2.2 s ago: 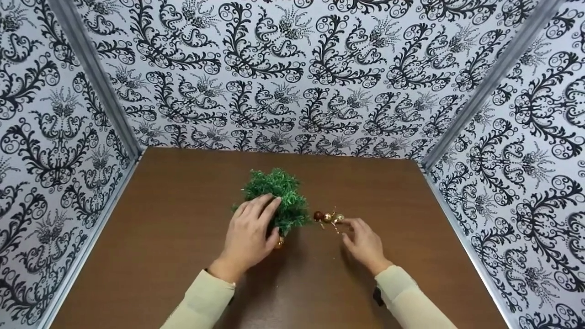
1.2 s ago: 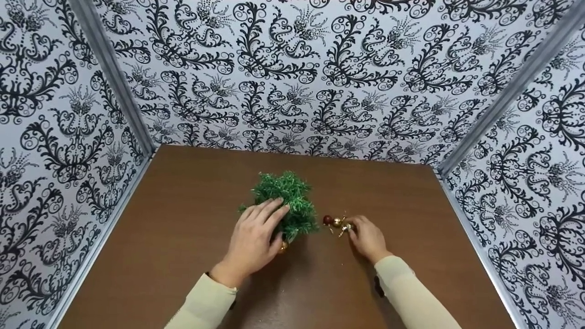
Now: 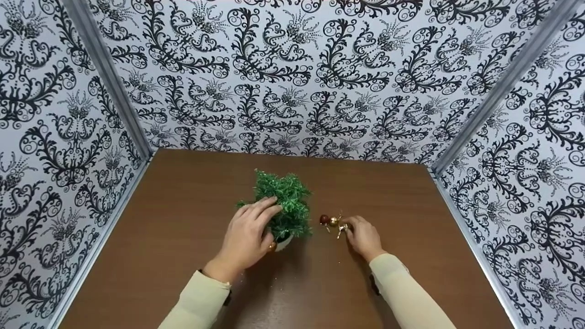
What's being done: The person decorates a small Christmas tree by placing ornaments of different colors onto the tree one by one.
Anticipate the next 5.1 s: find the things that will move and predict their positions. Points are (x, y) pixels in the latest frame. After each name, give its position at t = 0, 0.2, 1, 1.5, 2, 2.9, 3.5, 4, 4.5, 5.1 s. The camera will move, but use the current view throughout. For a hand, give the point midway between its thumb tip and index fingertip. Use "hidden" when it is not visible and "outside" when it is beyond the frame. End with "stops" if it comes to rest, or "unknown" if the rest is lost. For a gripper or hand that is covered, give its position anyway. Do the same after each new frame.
pale gold textured ornament: (345, 226) (345, 226) (345, 227) (345, 226) (343, 227) (313, 243) (299, 245) (293, 242) (289, 244) (288, 246)
left hand: (276, 219) (274, 219) (274, 219) (274, 219) (273, 219) (275, 220) (274, 221) (273, 235) (276, 243) (278, 240)
right hand: (346, 228) (346, 228) (346, 228) (346, 228) (344, 228) (314, 245) (302, 247) (296, 245) (291, 247) (290, 248)

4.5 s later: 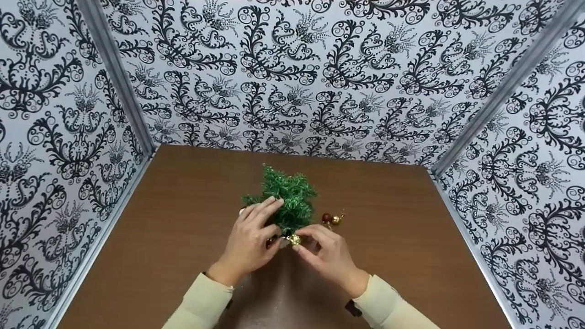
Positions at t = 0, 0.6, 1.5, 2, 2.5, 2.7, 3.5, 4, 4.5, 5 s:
left hand: (282, 239) (285, 236) (283, 235) (279, 230) (279, 225) (278, 224) (279, 228) (285, 222) stops
right hand: (297, 243) (296, 244) (292, 240) (291, 230) (291, 228) (291, 230) (290, 233) (297, 236) (310, 250) (340, 238)

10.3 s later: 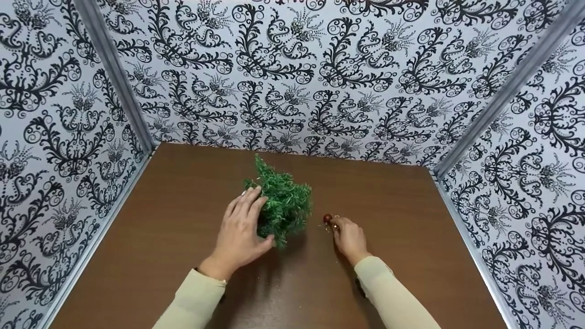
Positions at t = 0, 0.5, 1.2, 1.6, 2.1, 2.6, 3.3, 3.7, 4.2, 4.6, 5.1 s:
shiny gold ball ornament: (335, 226) (336, 226) (338, 227) (343, 228) (334, 229) (304, 239) (287, 243) stops
left hand: (271, 219) (274, 219) (274, 219) (273, 218) (274, 217) (277, 221) (274, 232) (276, 238) (270, 235) (267, 231) (274, 232)
right hand: (334, 227) (334, 228) (336, 229) (342, 228) (334, 231) (304, 242) (289, 247) (287, 245) (285, 245) (287, 244) (278, 236)

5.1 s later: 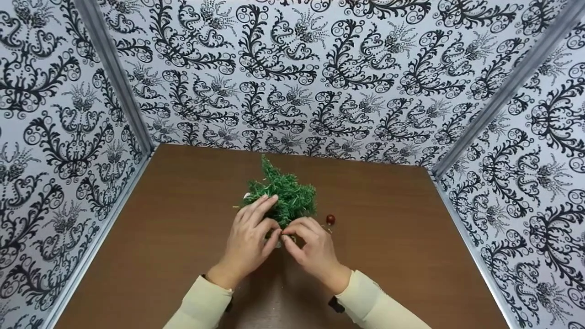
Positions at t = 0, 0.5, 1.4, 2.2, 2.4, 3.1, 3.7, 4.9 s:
shiny gold ball ornament: (294, 241) (282, 243) (291, 234) (292, 232) (292, 232) (292, 232) (292, 232) (280, 238)
left hand: (280, 233) (277, 225) (276, 218) (286, 213) (286, 214) (286, 216) (286, 215) (275, 210)
right hand: (285, 238) (291, 226) (290, 217) (303, 220) (312, 224) (337, 227) (332, 222) (333, 223)

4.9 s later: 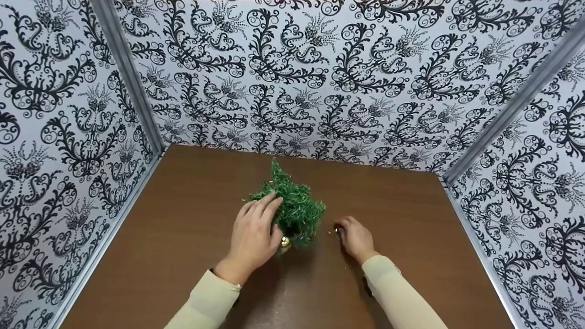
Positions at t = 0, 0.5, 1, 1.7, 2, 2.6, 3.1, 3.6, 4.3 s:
shiny gold ball ornament: (285, 241) (282, 241) (272, 244) (265, 242) (266, 244) (266, 245) hidden hidden hidden

